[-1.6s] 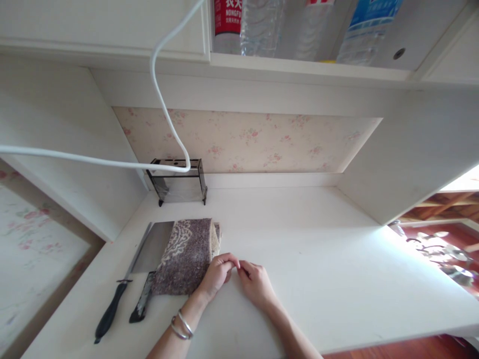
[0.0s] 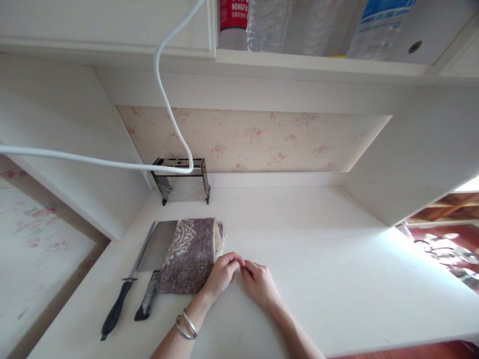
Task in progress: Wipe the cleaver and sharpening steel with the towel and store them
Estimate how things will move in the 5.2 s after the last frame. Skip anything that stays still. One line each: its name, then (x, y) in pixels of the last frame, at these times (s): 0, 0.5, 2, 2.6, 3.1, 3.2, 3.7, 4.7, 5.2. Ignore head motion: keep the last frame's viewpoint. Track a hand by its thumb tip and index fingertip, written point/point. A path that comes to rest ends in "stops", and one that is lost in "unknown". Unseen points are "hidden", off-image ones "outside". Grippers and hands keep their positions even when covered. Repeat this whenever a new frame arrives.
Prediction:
metal knife rack with black frame: (182, 181) (182, 181) (180, 178) (236, 169) (252, 178) stops
cleaver with dark handle: (155, 260) (155, 260) (155, 260) (155, 260) (155, 260) (155, 260) (155, 260) (156, 258) (209, 250)
grey-brown patterned towel: (192, 255) (192, 255) (192, 255) (192, 255) (192, 255) (192, 255) (192, 255) (230, 257) (263, 261)
left hand: (241, 263)/(244, 266) (241, 263)/(244, 267) (154, 164)/(162, 165) (207, 162)/(212, 156) (230, 170)/(232, 164) (231, 169)/(232, 164) (200, 201)/(200, 199) (160, 289)/(154, 292) (216, 309)/(211, 302)
right hand: (245, 267)/(237, 272) (245, 267)/(237, 271) (191, 171)/(193, 168) (255, 164)/(253, 158) (271, 170)/(267, 168) (271, 171)/(267, 167) (246, 220)/(233, 210) (237, 273)/(225, 257) (273, 252)/(262, 257)

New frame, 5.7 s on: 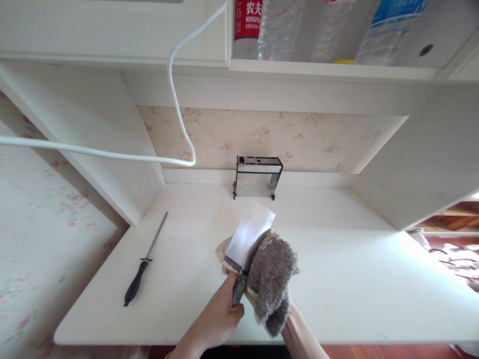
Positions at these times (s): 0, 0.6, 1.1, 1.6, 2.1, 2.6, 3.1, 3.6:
cleaver with dark handle: (234, 244) (255, 251) (249, 258) (240, 230) (245, 248) (247, 268) (248, 240) (252, 258)
grey-brown patterned towel: (264, 249) (263, 247) (325, 220) (248, 262) (262, 245) (290, 207) (261, 258) (280, 235)

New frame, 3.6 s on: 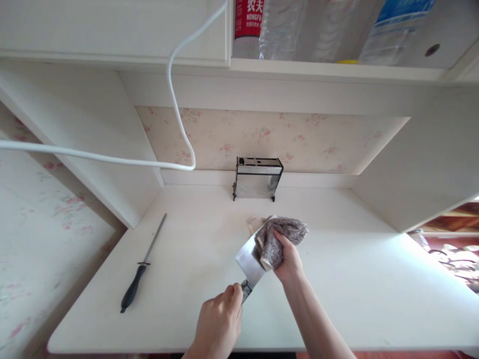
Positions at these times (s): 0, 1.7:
grey-brown patterned towel: (280, 238) (341, 253)
right hand: (270, 233)/(271, 231) (350, 250)/(339, 240)

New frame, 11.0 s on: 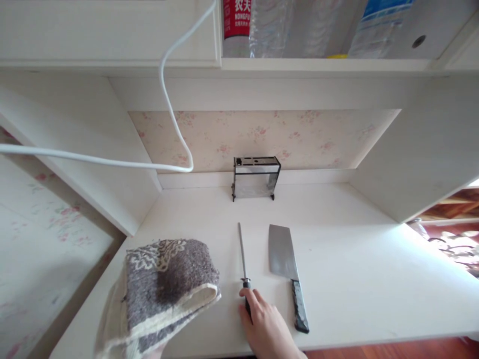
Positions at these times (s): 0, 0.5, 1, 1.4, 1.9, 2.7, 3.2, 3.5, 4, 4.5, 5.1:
cleaver with dark handle: (285, 266) (285, 266) (285, 266) (285, 266) (285, 266) (284, 246) (289, 200) (298, 157) (281, 143) (283, 140) (271, 154)
grey-brown patterned towel: hidden hidden (278, 309) (344, 270) (339, 261) stops
right hand: (245, 303)/(239, 297) (258, 274)/(251, 269) (302, 294)/(285, 268) (359, 262)/(355, 258) (347, 257)/(342, 247) (312, 293)/(299, 289) (307, 199)/(308, 195) (318, 153)/(320, 148) (302, 132)/(302, 127) (301, 123)/(305, 122) (272, 148)/(276, 147)

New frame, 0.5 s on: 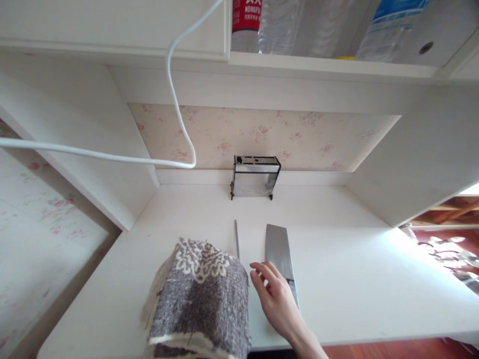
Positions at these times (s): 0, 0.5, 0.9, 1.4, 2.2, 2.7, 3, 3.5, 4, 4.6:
cleaver with dark handle: (280, 256) (280, 256) (280, 256) (280, 256) (283, 246) (290, 201) (302, 158) (284, 143) (287, 140) (272, 154)
grey-brown patterned towel: hidden (277, 308) (339, 271) (336, 262) stops
right hand: (256, 273)/(248, 268) (300, 294)/(283, 268) (354, 263)/(350, 259) (343, 258)/(338, 249) (307, 292)/(295, 289) (307, 200)/(308, 197) (321, 155)/(323, 149) (306, 133)/(306, 127) (305, 123)/(308, 123) (274, 148)/(278, 147)

